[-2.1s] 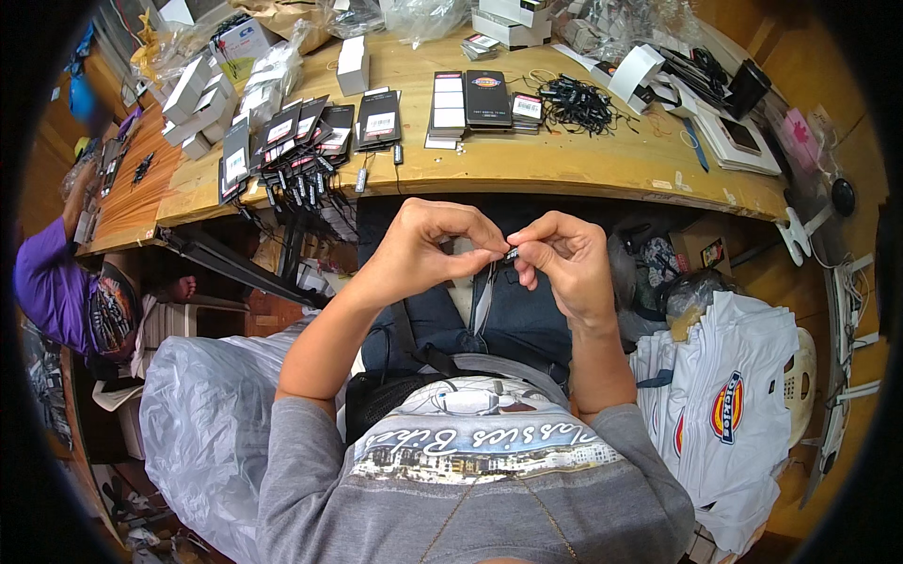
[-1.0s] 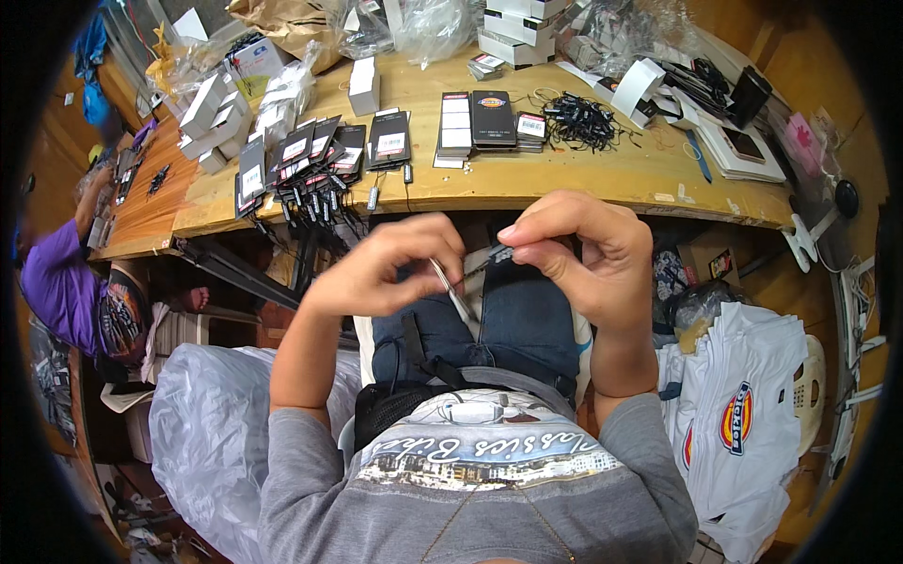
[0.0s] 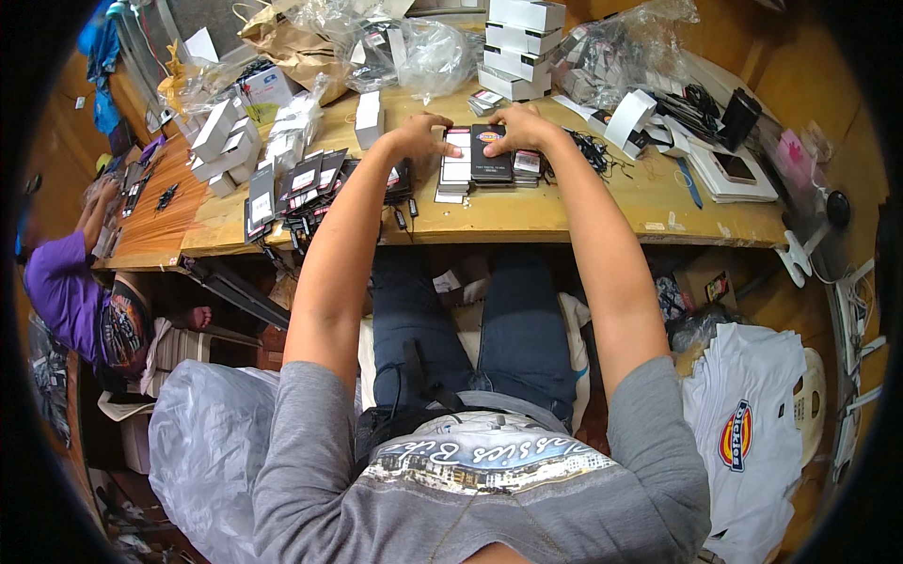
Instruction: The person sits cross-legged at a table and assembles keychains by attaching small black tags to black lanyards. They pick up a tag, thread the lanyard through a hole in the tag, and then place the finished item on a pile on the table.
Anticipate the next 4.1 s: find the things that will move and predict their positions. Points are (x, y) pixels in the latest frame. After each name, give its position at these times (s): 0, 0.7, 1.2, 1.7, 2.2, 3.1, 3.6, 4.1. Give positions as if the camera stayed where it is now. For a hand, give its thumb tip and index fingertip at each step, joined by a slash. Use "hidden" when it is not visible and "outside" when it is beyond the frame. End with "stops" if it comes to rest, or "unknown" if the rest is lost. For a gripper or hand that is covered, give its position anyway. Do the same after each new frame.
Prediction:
black Dickies hang tag: (490, 154) (492, 151) (475, 138) (465, 170) (489, 185) (487, 198) (487, 263) (503, 303)
long white hang tag: (456, 155) (439, 125) (446, 156) (450, 224) (470, 234) (462, 237) (449, 293) (462, 329)
small barcode tag: (526, 162) (526, 162) (526, 162) (527, 159) (510, 151) (486, 179) (497, 252) (508, 295)
black cord with plastic seal: hidden hidden hidden hidden hidden (593, 60) (563, 216) (569, 239)
left hand: (459, 157)/(448, 123) (424, 99)/(418, 89) (446, 113)/(441, 105) (452, 141)/(455, 135) (477, 153)/(475, 144) (480, 177)/(483, 156) (485, 247)/(489, 230) (503, 291)/(509, 281)
right hand: (489, 159)/(492, 122) (490, 149)/(502, 116) (484, 111)/(487, 94) (533, 165)/(538, 150) (516, 138)/(522, 127) (594, 62)/(589, 66) (560, 222)/(556, 213) (618, 211)/(606, 212)

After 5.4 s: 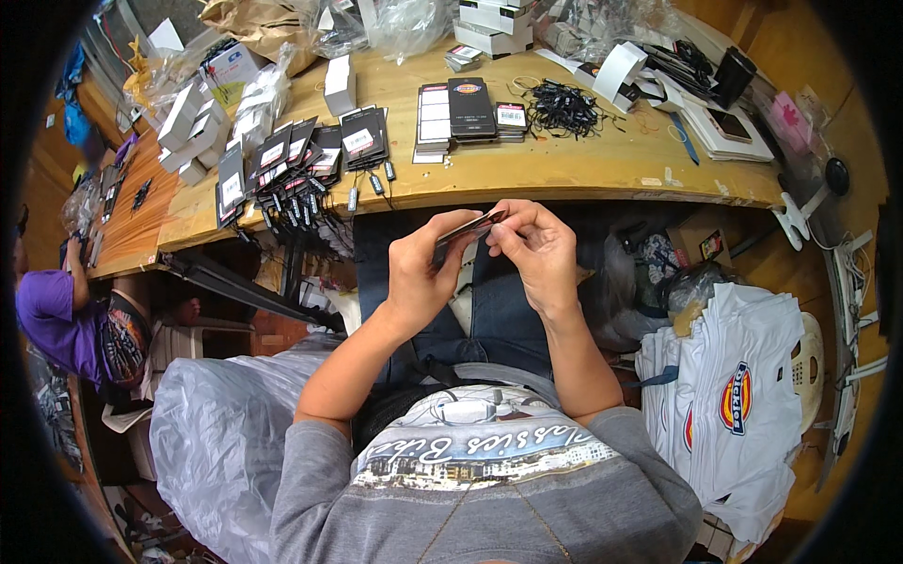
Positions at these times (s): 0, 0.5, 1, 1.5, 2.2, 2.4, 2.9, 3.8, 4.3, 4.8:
black Dickies hang tag: (467, 228) (462, 220) (474, 228) (480, 233) (485, 245) (473, 254) (469, 269) (473, 271) (501, 281) (487, 282)
small barcode tag: (480, 226) (488, 227) (483, 235) (480, 242) hidden hidden hidden (480, 274) (502, 280) (491, 286)
black cord with plastic seal: (499, 220) (506, 212) hidden hidden hidden hidden hidden (511, 236) (513, 243) (509, 253)
left hand: (465, 237)/(469, 212) (464, 229)/(469, 204) (462, 241)/(471, 220) (456, 229)/(461, 212) (463, 251)/(473, 242) (461, 249)/(471, 242) (468, 248)/(471, 252) (450, 224)/(456, 214) (489, 248)/(486, 219) (492, 259)/(485, 224)
right hand: (498, 229)/(502, 227) (500, 223)/(509, 221) (500, 233)/(511, 228) (490, 242)/(503, 236) (492, 247)/(507, 245) (484, 253)/(502, 249) (470, 272)/(480, 250) (504, 242)/(507, 236) (513, 238)/(520, 243) (503, 249)/(513, 250)

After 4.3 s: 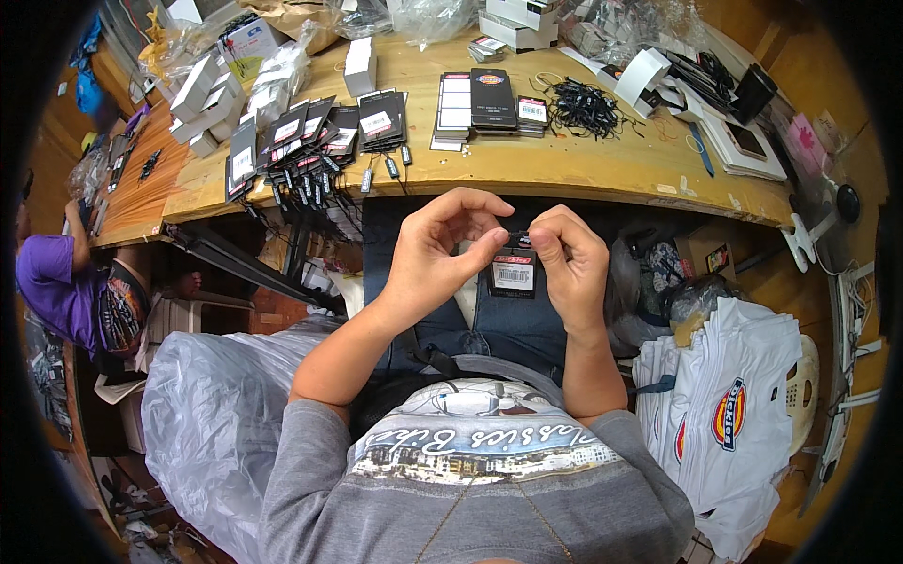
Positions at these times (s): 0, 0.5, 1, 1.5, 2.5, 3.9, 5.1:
black Dickies hang tag: (514, 275) (499, 274) (491, 286) (405, 139) (380, 116) stops
small barcode tag: (514, 274) (501, 279) (493, 290) (415, 133) hidden (373, 124) (373, 124)
black cord with plastic seal: (523, 238) (518, 248) (518, 254) (500, 185) (405, 156) stops
black Dickies hang tag: (492, 99) (492, 99) (492, 99) (492, 99) (492, 99) (483, 127) (481, 191)
long white hang tag: (453, 102) (453, 102) (453, 102) (453, 102) (450, 103) (477, 190) (471, 257)
left hand: (504, 240)/(503, 210) (506, 252)/(501, 216) (503, 267)/(510, 211) (391, 125)/(407, 108) (464, 95)/(449, 66) (468, 94)/(469, 92) (470, 148)/(480, 142)
right hand: (529, 232)/(535, 238) (518, 243)/(527, 244) (520, 241)/(520, 247) (500, 200)/(505, 220) outside (574, 535)/(533, 544) (453, 481)/(429, 484)

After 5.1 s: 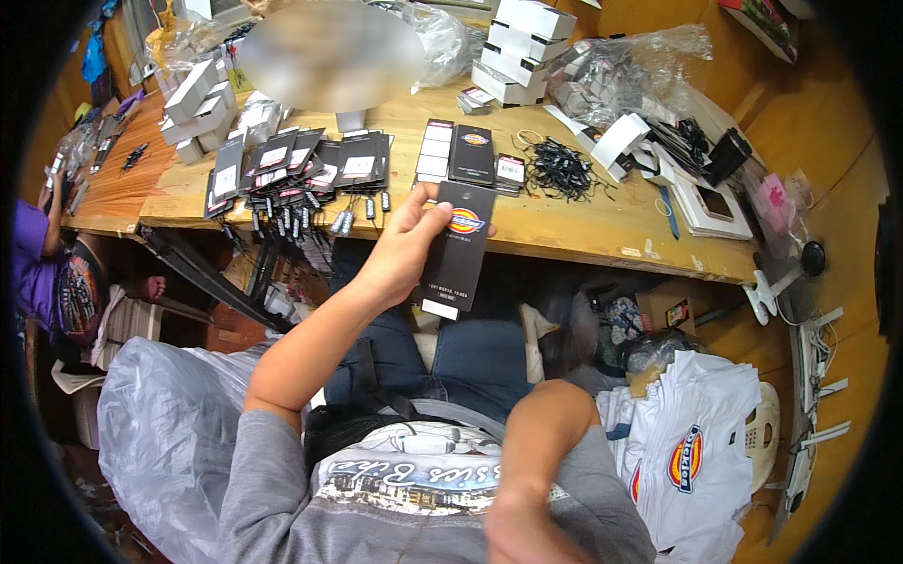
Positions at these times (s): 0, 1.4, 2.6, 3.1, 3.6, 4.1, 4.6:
black Dickies hang tag: (457, 245) (461, 274) (457, 299) (469, 310) (475, 317) (506, 313) (462, 339)
long white hang tag: (440, 307) (445, 327) (431, 343) (444, 352) (441, 351) (474, 350) (420, 363)
small barcode tag: (511, 169) (465, 261) (465, 287) (478, 301) (484, 310) (516, 306) (471, 336)
black cord with plastic seal: hidden hidden hidden (605, 187) (629, 156) (555, 242) (525, 293)
left hand: (453, 203)/(463, 198) (466, 246)/(461, 239) (465, 273)/(459, 269) (481, 288)/(488, 284) (487, 299)/(495, 293) (517, 295)/(527, 289) (474, 327)/(481, 326)
right hand: (416, 518)/(393, 520) (584, 157)/(587, 161) (648, 190)/(648, 188) (619, 175)/(620, 171) (632, 155)/(623, 141) (567, 241)/(571, 215) (607, 275)/(609, 258)

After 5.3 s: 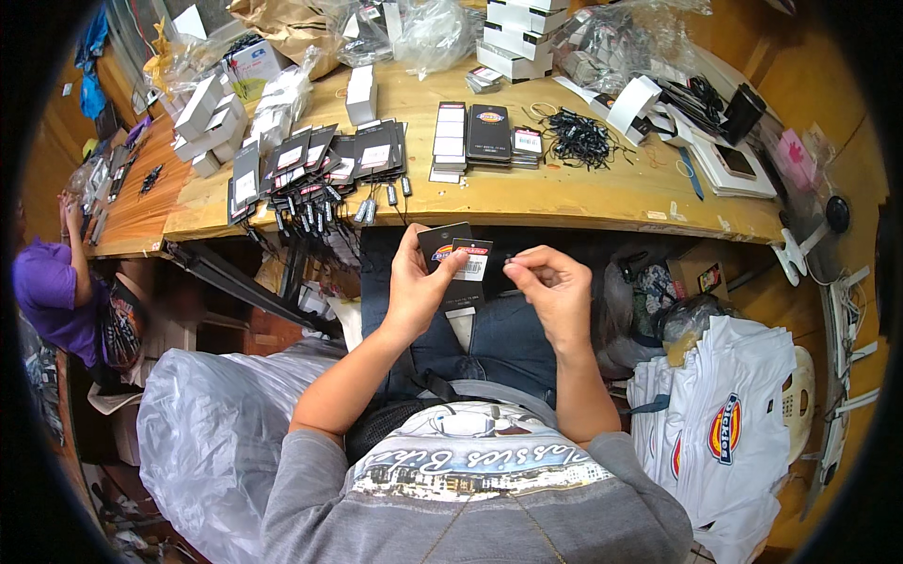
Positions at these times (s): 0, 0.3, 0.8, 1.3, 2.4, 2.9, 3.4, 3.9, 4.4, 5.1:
black Dickies hang tag: (451, 264) (446, 258) (461, 267) (470, 259) (482, 274) (490, 275) (451, 307) (449, 305) (495, 301) (493, 298)
long white hang tag: (460, 313) (455, 301) (447, 280) (439, 259) (480, 260) hidden hidden hidden hidden hidden
small barcode tag: (471, 262) (479, 264) (483, 261) (487, 267) hidden hidden hidden (453, 297) (496, 301) (490, 310)
black cord with plastic seal: (511, 262) (494, 253) hidden hidden hidden hidden hidden (535, 270) (525, 274) (515, 279)
left hand: (462, 251)/(450, 235) (471, 259)/(454, 241) (477, 269)/(466, 253) (458, 263)/(456, 247) (466, 266)/(471, 252) (470, 280)/(483, 271) (469, 269)/(466, 270) (447, 266)/(442, 262) (495, 278)/(497, 270) (499, 281)/(492, 264)
right hand: (512, 268)/(515, 264) (496, 267)/(500, 269) (499, 266)/(504, 272) (498, 269)/(508, 271) (496, 277)/(505, 279) (500, 278)/(508, 281) (477, 287)/(490, 282) (535, 276)/(530, 250) (534, 276)/(530, 267) (526, 279)/(525, 273)

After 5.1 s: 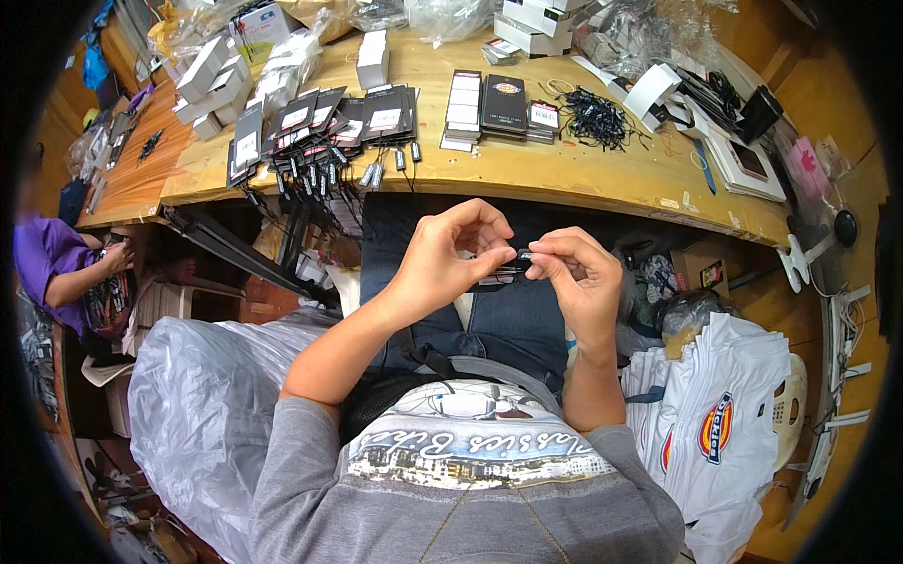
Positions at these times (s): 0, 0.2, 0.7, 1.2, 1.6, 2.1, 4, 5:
black Dickies hang tag: (499, 274) (493, 288) (504, 281) (429, 128) (389, 108) (400, 104) stops
small barcode tag: (497, 286) (495, 288) (505, 279) (415, 132) (382, 113) hidden (386, 109) (386, 109)
black cord with plastic seal: (523, 255) (521, 261) (534, 247) (485, 182) (416, 151) stops
black Dickies hang tag: (505, 103) (505, 103) (505, 103) (505, 103) (505, 103) (499, 105) (519, 193) (526, 206)
long white hang tag: (464, 99) (464, 99) (464, 99) (464, 99) (464, 99) (464, 99) (503, 250) (498, 250)
small barcode tag: (545, 114) (545, 114) (545, 114) (545, 114) (545, 114) (545, 114) (519, 178) (527, 194)
black cord with plastic seal: hidden hidden hidden hidden hidden hidden (622, 110) (676, 73)
left hand: (509, 256)/(502, 237) (514, 260)/(510, 232) (507, 274)/(514, 239) (388, 117)/(409, 99) (385, 83)/(403, 92) (464, 113)/(460, 64) (515, 175)/(499, 160) (525, 195)/(528, 174)
right hand: (538, 256)/(537, 249) (534, 258)/(532, 255) (548, 242)/(547, 233) (516, 242)/(514, 227) (465, 235)/(454, 224) (504, 110)/(515, 75) (620, 106)/(623, 107) (676, 69)/(676, 69)

